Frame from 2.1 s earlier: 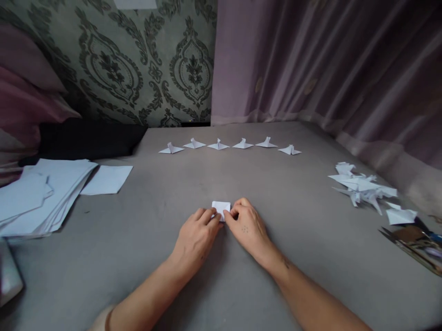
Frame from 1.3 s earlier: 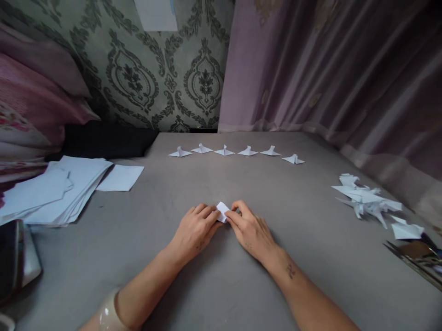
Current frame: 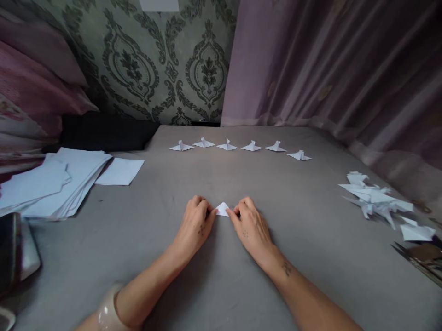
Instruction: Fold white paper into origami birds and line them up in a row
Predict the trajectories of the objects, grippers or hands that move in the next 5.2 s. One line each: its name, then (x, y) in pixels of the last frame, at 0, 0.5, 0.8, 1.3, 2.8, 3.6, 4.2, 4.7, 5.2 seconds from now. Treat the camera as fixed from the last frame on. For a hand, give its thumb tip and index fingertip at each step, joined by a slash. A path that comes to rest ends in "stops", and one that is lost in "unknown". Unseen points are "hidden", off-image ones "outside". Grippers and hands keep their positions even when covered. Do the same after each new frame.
small white origami paper: (222, 210) (223, 209) (222, 211) (227, 214) (253, 221) (254, 214) (250, 218) stops
left hand: (214, 210)/(212, 213) (214, 222)/(219, 220) (207, 228)/(212, 233) (218, 218)/(221, 217) (259, 213)/(251, 215) (252, 217)/(248, 214) (250, 211)/(246, 212) stops
right hand: (229, 209)/(233, 215) (230, 219)/(218, 209) (242, 224)/(225, 216) (248, 224)/(237, 218) (258, 218)/(250, 217) (261, 213)/(254, 211) (257, 216)/(251, 217) (253, 217)/(246, 218) (253, 216)/(248, 218)

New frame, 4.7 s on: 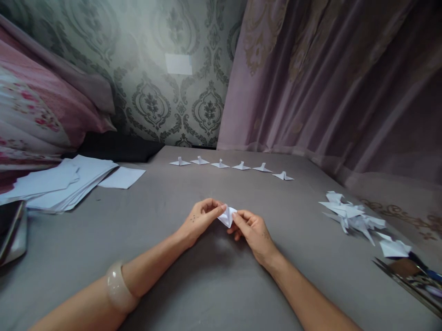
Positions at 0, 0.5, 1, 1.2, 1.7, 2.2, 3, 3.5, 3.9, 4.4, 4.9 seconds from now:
small white origami paper: (227, 216) (229, 216) (228, 219) (227, 213) (231, 215) (215, 205) stops
left hand: (227, 206)/(224, 212) (227, 208)/(226, 212) (223, 215)/(230, 211) (214, 209)/(221, 203) (213, 211)/(225, 204) (208, 204)/(209, 206) (213, 209)/(217, 208) (219, 228)/(217, 230) (218, 218)/(214, 225) (217, 215)/(215, 217) (218, 216)/(217, 217)
right hand: (232, 213)/(228, 218) (232, 213)/(229, 218) (230, 218)/(227, 223) (237, 213)/(235, 220) (240, 212)/(241, 214) (244, 209)/(239, 204) (218, 235)/(212, 224) (243, 223)/(230, 213) (234, 222)/(229, 222) (233, 217)/(230, 220) (238, 217)/(236, 221)

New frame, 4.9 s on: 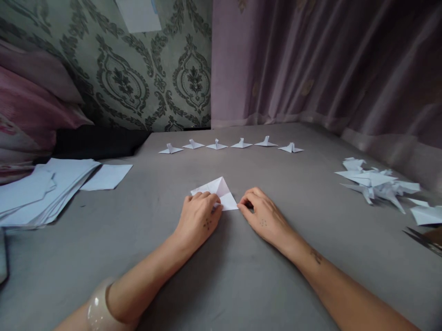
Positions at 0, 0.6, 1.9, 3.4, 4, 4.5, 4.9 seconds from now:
left hand: (219, 206)/(220, 207) (218, 206)/(220, 207) (212, 204)/(218, 210) (224, 215)/(236, 211) (227, 209)/(222, 214) (226, 212)/(222, 215) (225, 215)/(223, 217)
right hand: (243, 204)/(242, 208) (243, 204)/(238, 207) (238, 221)/(223, 213) (255, 211)/(239, 212) (253, 215)/(238, 215) stops

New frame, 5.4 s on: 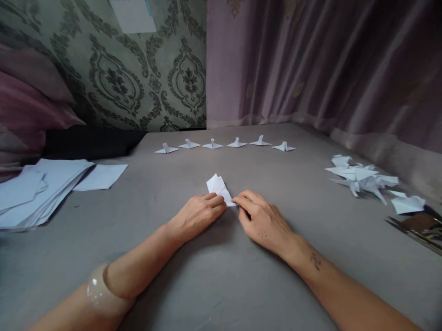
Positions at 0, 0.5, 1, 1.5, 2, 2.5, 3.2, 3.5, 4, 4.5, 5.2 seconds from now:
left hand: (223, 211)/(220, 213) (200, 198)/(211, 203) (206, 210)/(212, 216) (192, 193)/(200, 201) (199, 197)/(214, 175) (212, 204)/(215, 208) (220, 209)/(217, 214) (220, 202)/(215, 210) (221, 201)/(216, 206) stops
right hand: (244, 208)/(232, 204) (233, 216)/(223, 209) (231, 217)/(220, 209) (237, 208)/(232, 211) (219, 202)/(220, 201) (237, 198)/(228, 198) (239, 212)/(232, 209) (237, 206)/(236, 209) (248, 204)/(241, 204) (253, 225)/(232, 210) (242, 214)/(229, 217)

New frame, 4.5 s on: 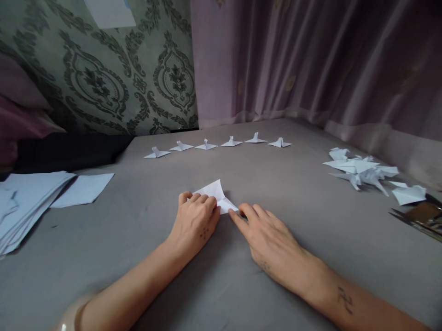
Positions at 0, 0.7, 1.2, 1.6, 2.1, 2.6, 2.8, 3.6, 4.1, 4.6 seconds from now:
left hand: (217, 207)/(213, 213) (218, 207)/(213, 212) (211, 215)/(211, 217) (205, 213)/(209, 219) (215, 205)/(216, 188) (218, 216)/(225, 218) (218, 217)/(228, 217) (217, 219)/(236, 217) (214, 218)/(226, 222) (205, 218)/(213, 227)
right hand: (255, 231)/(231, 216) (242, 221)/(229, 224) (234, 225)/(227, 223) (233, 226)/(226, 222) (232, 228)/(224, 224) (244, 225)/(229, 231) (250, 221)/(232, 227) (253, 221)/(233, 217) (255, 228)/(232, 216) (258, 224)/(240, 222)

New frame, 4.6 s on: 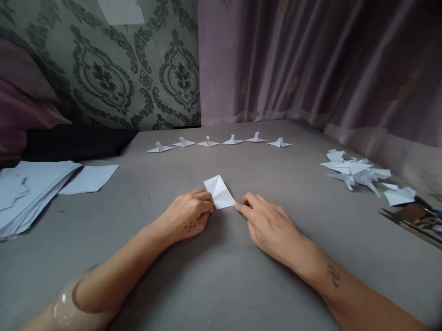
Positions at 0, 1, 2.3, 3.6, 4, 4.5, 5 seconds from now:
left hand: (205, 209)/(212, 218) (210, 203)/(216, 204) (220, 203)/(215, 210) (205, 198)/(214, 206) (217, 202)/(216, 199) (218, 209)/(226, 211) (218, 214)/(233, 212)
right hand: (255, 216)/(238, 214) (235, 199)/(227, 202) (241, 211)/(230, 215) (229, 225)/(227, 217) (227, 225)/(226, 217) (242, 220)/(229, 222) (255, 211)/(244, 216)

